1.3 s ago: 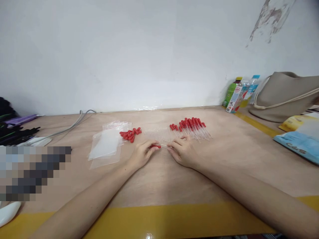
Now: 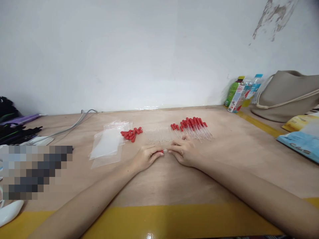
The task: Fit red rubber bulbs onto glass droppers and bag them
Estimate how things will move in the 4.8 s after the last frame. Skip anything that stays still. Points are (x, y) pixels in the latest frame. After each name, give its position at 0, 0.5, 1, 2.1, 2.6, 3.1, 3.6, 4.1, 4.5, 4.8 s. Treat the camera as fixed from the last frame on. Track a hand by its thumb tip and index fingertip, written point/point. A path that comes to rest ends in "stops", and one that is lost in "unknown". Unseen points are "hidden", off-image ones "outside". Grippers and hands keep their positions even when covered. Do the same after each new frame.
red rubber bulb: (160, 151) (157, 147) (160, 150) (174, 128) hidden hidden hidden hidden hidden hidden
clear glass dropper tube: (168, 151) (167, 147) (167, 149) (179, 135) hidden hidden hidden hidden hidden hidden
red rubber bulb: hidden hidden hidden hidden hidden hidden hidden hidden (147, 136) (153, 141)
clear glass dropper tube: hidden hidden hidden hidden hidden hidden (171, 130) (175, 137) (172, 137) (170, 139)
left hand: (163, 154)/(165, 152) (159, 149)/(161, 145) (161, 152)/(165, 148) (159, 149)/(160, 140) (158, 149)/(161, 147) (147, 137)/(146, 136) (140, 129)/(140, 127) (144, 127)/(143, 129) (146, 138)/(149, 136) (156, 142)/(153, 142)
right hand: (170, 150)/(168, 152) (173, 148)/(170, 146) (174, 150)/(166, 148) (181, 134)/(179, 136) (184, 130)/(186, 128) (174, 133)/(176, 136) (176, 133)/(178, 135) (181, 139)/(182, 140) (181, 140)/(175, 137) (176, 141)/(174, 141)

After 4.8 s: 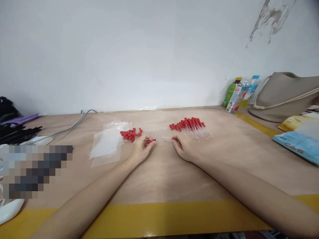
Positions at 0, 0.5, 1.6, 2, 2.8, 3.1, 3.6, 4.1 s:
red rubber bulb: (152, 141) (156, 143) (156, 146) (158, 151) (180, 124) hidden hidden hidden
clear glass dropper tube: (169, 139) (166, 143) (166, 146) (166, 150) (185, 131) hidden hidden hidden
left hand: (154, 142)/(152, 142) (157, 145)/(159, 141) (159, 148)/(161, 146) (161, 152)/(163, 151) (157, 149)/(159, 144) (156, 150)/(159, 147) (141, 138)/(140, 135) (137, 136)/(138, 134)
right hand: (174, 141)/(172, 141) (170, 144)/(168, 146) (170, 147)/(165, 145) (168, 150)/(166, 152) (183, 127)/(186, 134) (181, 126)/(186, 131) (171, 130)/(175, 134) (171, 134)/(173, 137)

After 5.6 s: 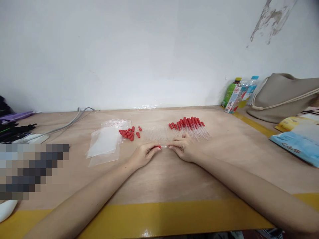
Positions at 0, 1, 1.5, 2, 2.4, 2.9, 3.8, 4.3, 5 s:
red rubber bulb: (158, 147) (157, 152) (160, 146) (177, 125) hidden hidden hidden hidden hidden
clear glass dropper tube: (166, 147) (167, 151) (168, 147) (180, 133) hidden hidden hidden hidden hidden
red rubber bulb: (138, 135) (138, 135) (138, 135) (138, 135) (138, 135) (138, 135) (138, 135) (142, 140) (157, 143)
clear glass dropper tube: hidden hidden hidden hidden hidden (142, 139) (147, 145) (160, 155) (167, 144)
left hand: (159, 148)/(161, 147) (162, 153)/(164, 153) (159, 149)/(161, 142) (156, 148)/(158, 143) (144, 140)/(142, 136) (135, 135)/(137, 131) (136, 137)/(140, 134) (139, 139)/(140, 138) (157, 146)/(160, 143)
right hand: (170, 146)/(167, 146) (168, 150)/(167, 152) (170, 146)/(171, 148) (177, 127)/(180, 133) (174, 127)/(179, 133) (141, 146)/(142, 140) (152, 149)/(154, 152) (164, 156)/(163, 154) (171, 146)/(170, 146)

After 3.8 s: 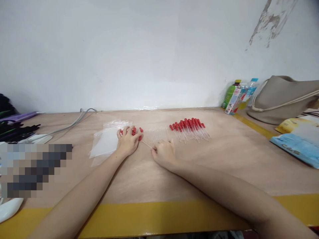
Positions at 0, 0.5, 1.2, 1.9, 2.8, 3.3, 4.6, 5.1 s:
red rubber bulb: (140, 138) (143, 141) (158, 144) (158, 145) (159, 148) (160, 154) (178, 125) hidden
clear glass dropper tube: (148, 145) (161, 156) (169, 144) (167, 147) (169, 148) (169, 153) (181, 134) hidden
left hand: (138, 138)/(142, 134) (141, 140)/(141, 139) (158, 147)/(161, 144) (160, 148)/(161, 146) (162, 150)/(163, 146) (164, 155)/(166, 153) (155, 150)/(157, 146) (155, 149)/(156, 146)
right hand: (154, 149)/(155, 153) (166, 156)/(164, 155) (172, 147)/(172, 147) (171, 148)/(170, 149) (172, 148)/(169, 148) (171, 152)/(169, 154) (180, 128)/(184, 133) (173, 129)/(179, 133)

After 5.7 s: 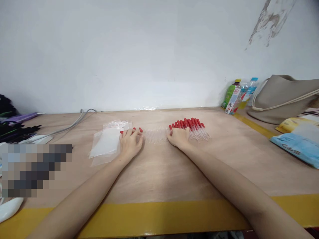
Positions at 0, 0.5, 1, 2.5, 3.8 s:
red rubber bulb: (141, 130) (148, 139) (157, 149) (159, 152) (174, 126)
clear glass dropper tube: hidden (170, 131) (175, 138) (168, 151) (177, 135)
left hand: (142, 137)/(141, 136) (143, 128)/(140, 129) (157, 151)/(160, 149) (162, 154)/(163, 153) (159, 153)/(160, 147)
right hand: (169, 133)/(172, 137) (172, 131)/(174, 132) (182, 141)/(177, 140) (173, 151)/(171, 153) (174, 128)/(177, 132)

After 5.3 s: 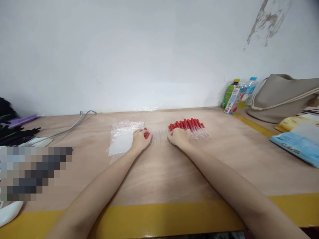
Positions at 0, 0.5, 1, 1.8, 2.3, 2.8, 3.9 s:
clear glass dropper tube: hidden hidden (166, 127) (174, 133) (167, 145) (169, 144) (168, 149)
red rubber bulb: hidden hidden (156, 149) (174, 145) stops
left hand: (151, 134)/(150, 135) (151, 130)/(145, 127) (149, 129)/(148, 128) (161, 149)/(160, 143) (159, 147)/(159, 141) (159, 147)/(154, 146) (162, 152)/(163, 152)
right hand: (171, 134)/(173, 137) (170, 134)/(172, 138) (169, 131)/(171, 131) (180, 139)/(175, 135) (173, 147)/(171, 147) (174, 146)/(173, 147) (173, 148)/(170, 149)

